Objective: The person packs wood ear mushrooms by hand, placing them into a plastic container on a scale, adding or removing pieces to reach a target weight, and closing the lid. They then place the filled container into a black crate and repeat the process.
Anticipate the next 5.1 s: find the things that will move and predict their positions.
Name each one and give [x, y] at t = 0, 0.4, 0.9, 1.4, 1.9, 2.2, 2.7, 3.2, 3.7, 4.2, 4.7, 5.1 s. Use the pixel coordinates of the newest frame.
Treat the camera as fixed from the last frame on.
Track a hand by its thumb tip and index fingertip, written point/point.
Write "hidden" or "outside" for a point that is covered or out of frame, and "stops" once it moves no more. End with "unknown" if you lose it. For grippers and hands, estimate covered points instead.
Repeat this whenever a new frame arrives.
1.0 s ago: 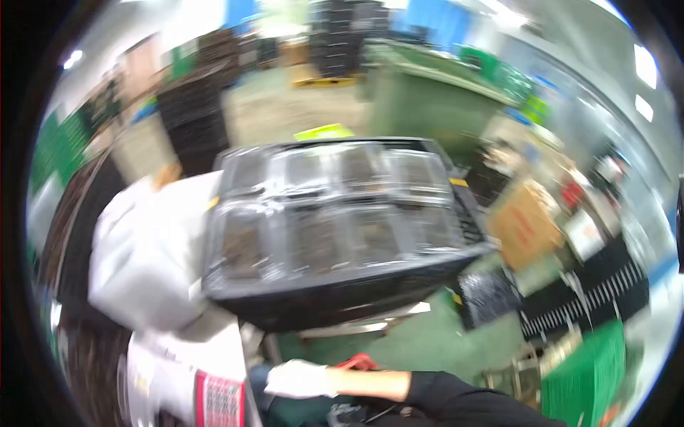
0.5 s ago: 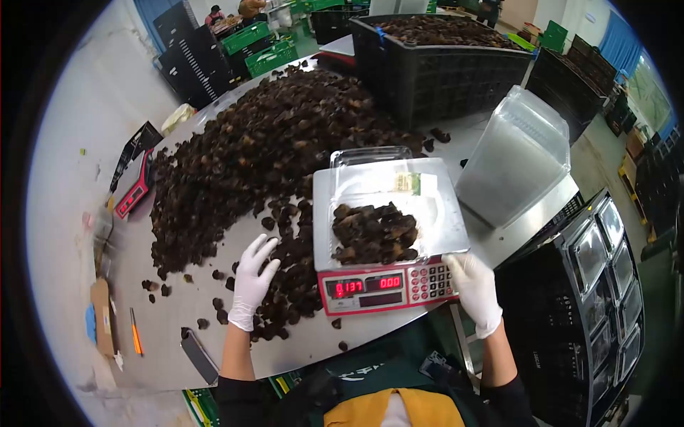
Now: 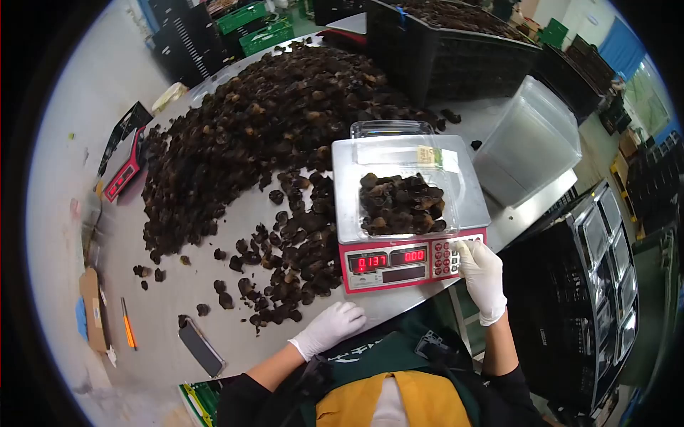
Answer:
clear plastic clamshell container of mushrooms: [400, 192] [400, 192] [400, 192] [400, 192] [400, 192] [400, 192] [400, 192] [400, 192] [400, 192] [403, 198] [395, 199] [519, 230]
left hand: [352, 329]/[365, 319] [308, 255]/[303, 229] [305, 225]/[309, 214] [385, 204]/[391, 185] [293, 227]/[294, 216] [329, 190]/[332, 173] [347, 172]/[359, 157] [317, 253]/[317, 243] [336, 172]/[333, 158] [346, 205]/[350, 195] [349, 236]/[339, 211] [450, 265]/[448, 245]
right hand: [456, 247]/[457, 254] [463, 235]/[456, 238] [465, 216]/[465, 215] [444, 210]/[450, 199] [461, 211]/[463, 204] [461, 217]/[464, 209] [466, 223]/[468, 214] [464, 226]/[463, 221] [452, 225]/[453, 233] [467, 211]/[442, 236] [437, 224]/[435, 236] [555, 272]/[553, 275]

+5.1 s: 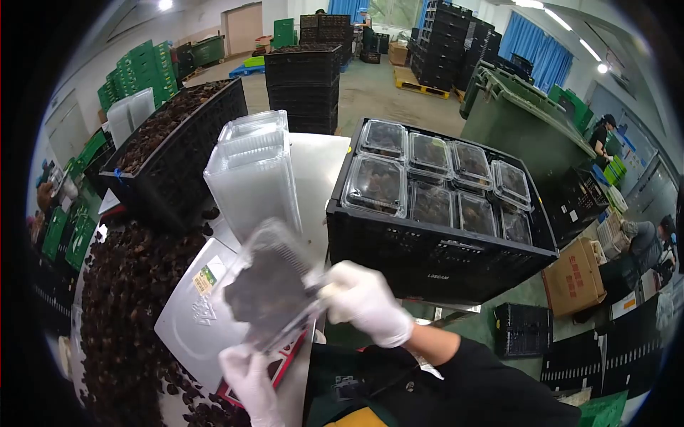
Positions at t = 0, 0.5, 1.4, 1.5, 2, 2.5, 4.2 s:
clear plastic clamshell container of mushrooms: [273, 286] [284, 268] [242, 333] [246, 332] [244, 343] [233, 344] hidden
left hand: [258, 358]/[242, 349] [261, 355]/[249, 334] [237, 379]/[237, 377] [237, 376]/[234, 371] [238, 386]/[229, 380] [233, 393]/[228, 390] [161, 327]/[156, 315]
right hand: [322, 290]/[323, 294] [358, 267]/[356, 279] [291, 353]/[304, 354] [301, 361]/[315, 359] [308, 373]/[323, 370] [274, 338]/[286, 345] [458, 150]/[465, 154]

